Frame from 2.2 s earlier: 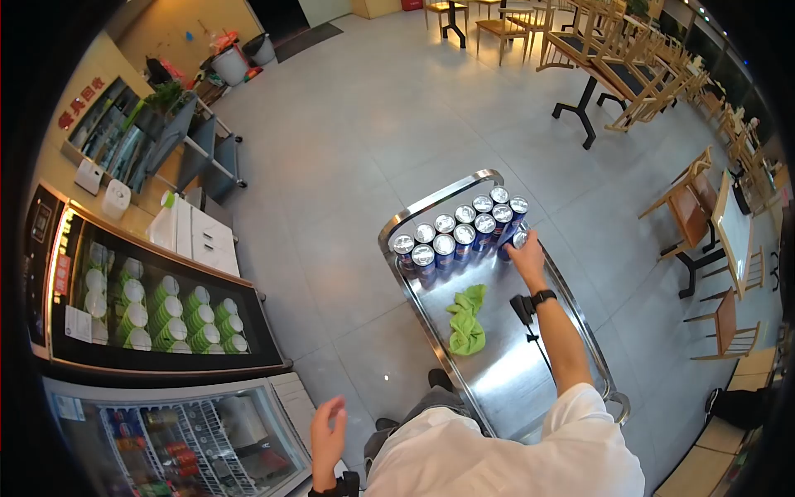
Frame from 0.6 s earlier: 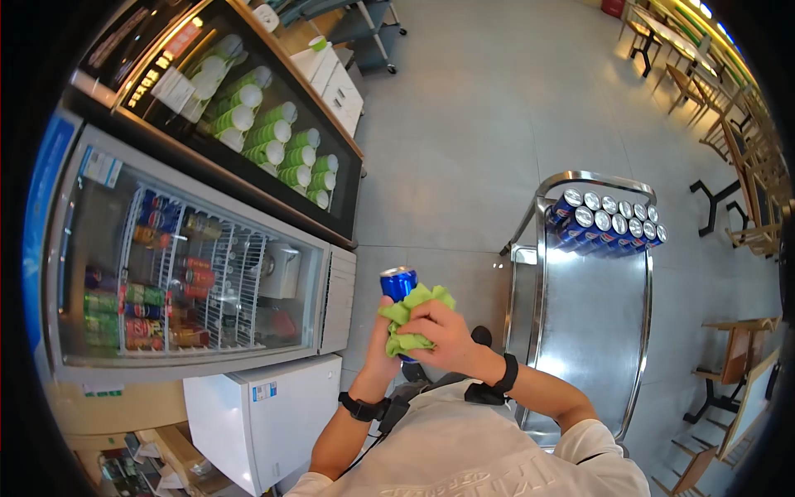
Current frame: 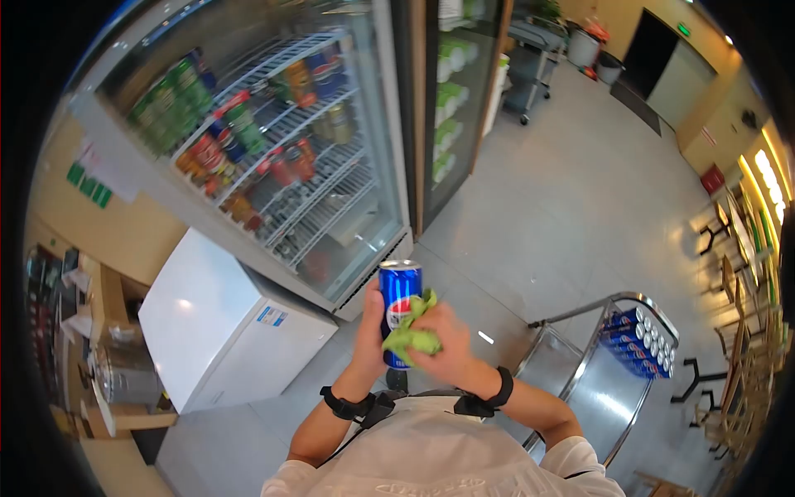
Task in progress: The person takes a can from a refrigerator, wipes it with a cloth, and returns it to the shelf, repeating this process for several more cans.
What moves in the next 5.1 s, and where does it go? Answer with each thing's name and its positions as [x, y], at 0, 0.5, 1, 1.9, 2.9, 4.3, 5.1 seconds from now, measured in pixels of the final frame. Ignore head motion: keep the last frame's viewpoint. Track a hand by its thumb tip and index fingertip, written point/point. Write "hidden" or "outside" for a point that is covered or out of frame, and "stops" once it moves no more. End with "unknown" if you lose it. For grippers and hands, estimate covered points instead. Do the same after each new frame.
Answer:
blue Pepsi can: [400, 313] [322, 312] [373, 334] [508, 344] [579, 347] [478, 310] [559, 364]
green cloth: [412, 329] [329, 355] [372, 326] [540, 350] [615, 364] [573, 311] [545, 313]
left hand: [372, 292]/[396, 279] [296, 293]/[329, 298] [344, 309]/[378, 306] [487, 315]/[514, 318] [583, 314]/[591, 329] [446, 297]/[469, 278] [567, 370]/[573, 332]
right hand: [406, 346]/[414, 328] [335, 356]/[339, 338] [371, 334]/[380, 314] [521, 359]/[534, 341] [595, 361]/[608, 352] [554, 339]/[572, 320] [540, 311]/[521, 315]

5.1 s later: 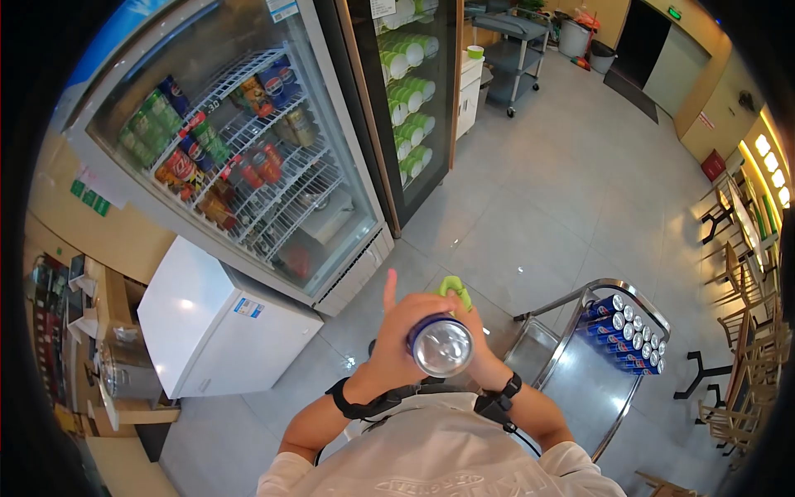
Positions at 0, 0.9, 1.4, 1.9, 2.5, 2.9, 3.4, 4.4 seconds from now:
blue Pepsi can: [437, 344] [394, 343] [389, 338] [379, 342] [397, 363] [383, 348] [393, 360] [396, 349]
green cloth: [455, 293] [417, 350] [446, 302] [409, 345] [445, 271] [414, 341] [432, 309] [514, 315]
left hand: [459, 354]/[445, 307] [407, 366]/[404, 324] [402, 360]/[391, 319] [393, 369]/[396, 330] [397, 394]/[413, 355] [397, 378]/[408, 335] [396, 386]/[406, 348] [398, 374]/[414, 340]
right hand: [453, 292]/[436, 297] [426, 365]/[413, 348] [442, 296]/[450, 272] [428, 361]/[412, 349] [448, 295]/[439, 272] [428, 366]/[410, 355] [437, 335]/[425, 317] [523, 314]/[528, 298]

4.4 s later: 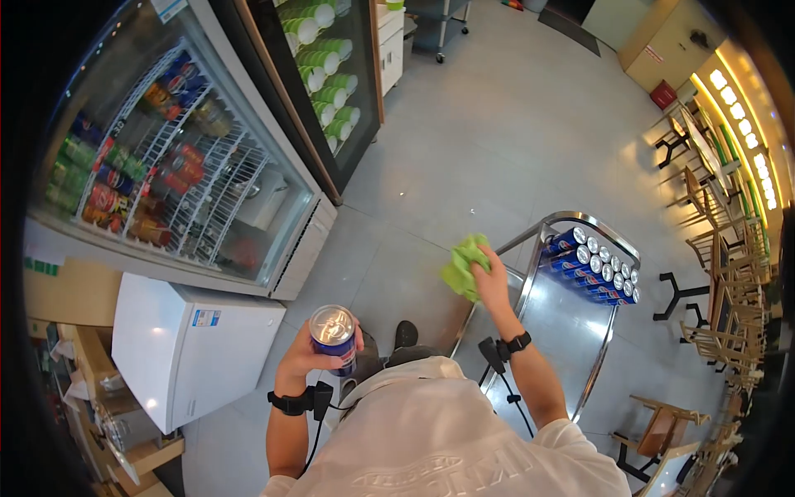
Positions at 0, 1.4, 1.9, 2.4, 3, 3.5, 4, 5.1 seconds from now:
blue Pepsi can: [334, 338] [197, 405] [195, 417] [217, 420] [218, 352] [204, 287] [149, 198] [83, 125]
glass refrigerator door: [174, 162] [174, 162] [162, 143] [148, 157] [303, 37] [366, 7] outside outside
left hand: [342, 366]/[353, 323] [184, 403]/[192, 395] [182, 417]/[191, 408] [200, 425]/[210, 409] [185, 351]/[208, 328] [167, 284]/[200, 261] [151, 205]/[163, 175] [83, 248]/[80, 260]
right hand: [475, 264]/[478, 247] [182, 316]/[170, 308] [153, 289]/[150, 284] [185, 304]/[180, 297] [362, 284]/[364, 245] [419, 176]/[437, 163] [181, 219]/[178, 182] [84, 133]/[89, 123]

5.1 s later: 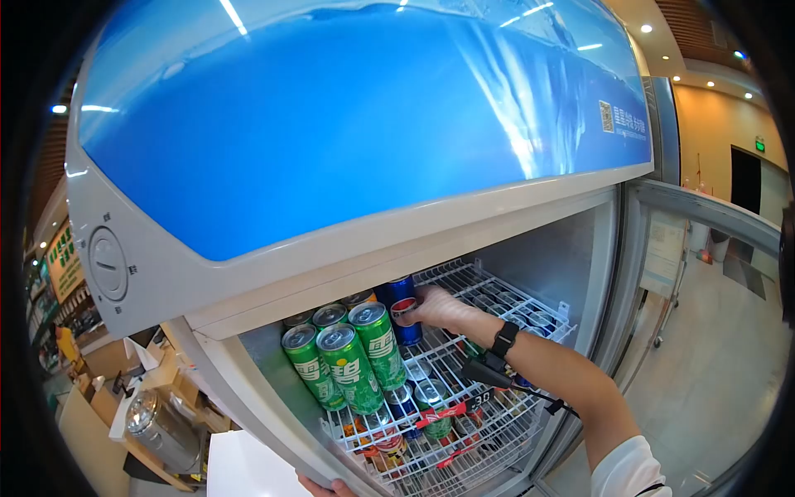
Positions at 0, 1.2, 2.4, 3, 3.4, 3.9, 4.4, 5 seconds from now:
glass refrigerator door: [702, 348] [702, 348] [707, 413] [499, 391] [451, 388] [503, 439] stops
right hand: [399, 324]/[403, 305] [605, 447]/[627, 396] unknown

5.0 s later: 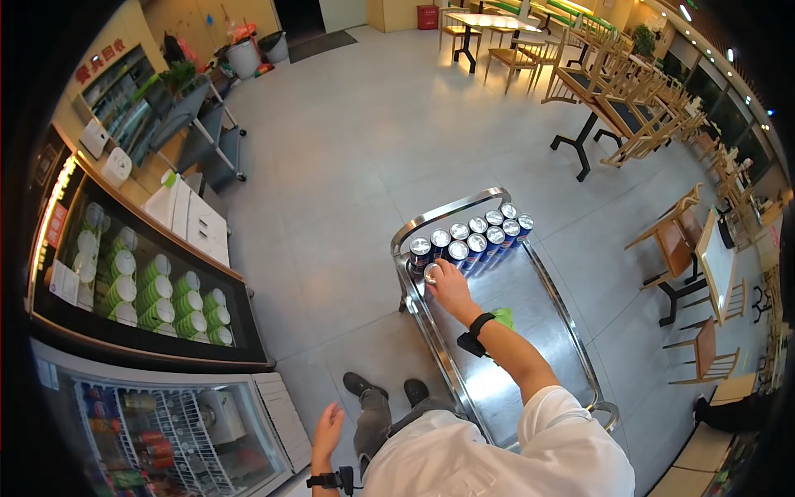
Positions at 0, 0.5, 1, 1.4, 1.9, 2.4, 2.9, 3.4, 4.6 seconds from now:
blue Pepsi can: [434, 278] [396, 384] [334, 414] [312, 422] [329, 427] [344, 408] [304, 426] [250, 439] [283, 441]
green cloth: [501, 323] [501, 323] [491, 329] [369, 381] [331, 387] [347, 362] [305, 393] [281, 439] [302, 442]
left hand: [341, 412]/[335, 401] [396, 386]/[394, 360] [310, 409]/[341, 399] [289, 421]/[311, 408] [307, 425]/[322, 403] [314, 403]/[331, 384] [266, 423]/[282, 399] [223, 440]/[240, 422] [247, 436]/[274, 417]
right hand: [431, 286]/[433, 270] [396, 373]/[404, 348] [482, 336]/[490, 318] [363, 389]/[357, 365] [325, 404]/[326, 384] [334, 380]/[345, 356] [282, 418]/[279, 395] [271, 456]/[253, 442] [299, 465]/[286, 447]

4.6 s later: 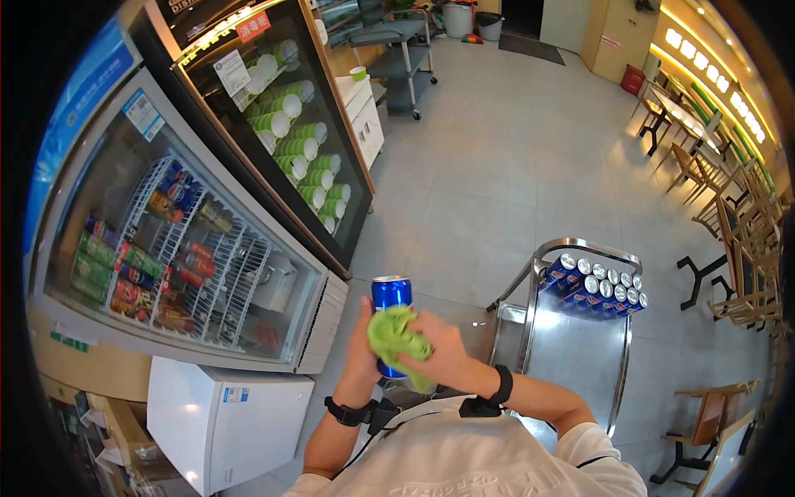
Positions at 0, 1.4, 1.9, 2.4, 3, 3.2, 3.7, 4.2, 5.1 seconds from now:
blue Pepsi can: [393, 326] [382, 309] [365, 301] [362, 298] [408, 302] [434, 317] [406, 348] [329, 376] [233, 485]
green cloth: [399, 340] [414, 338] [439, 348] [451, 313] [461, 295] [466, 345] [553, 342] [542, 374] hidden
left hand: [362, 299]/[399, 302] [362, 283]/[383, 288] [335, 287]/[354, 271] [327, 286]/[345, 262] [439, 314]/[403, 269] [458, 341]/[441, 293] [411, 342]/[412, 324] [320, 363]/[339, 353] [218, 485]/[227, 474]
right hand: [397, 356]/[406, 330] [411, 353]/[410, 335] [420, 329]/[432, 316] [449, 297]/[444, 290] [472, 282]/[451, 275] [465, 299]/[444, 309] [556, 336]/[559, 330] [460, 339]/[466, 319] [172, 369]/[168, 363]

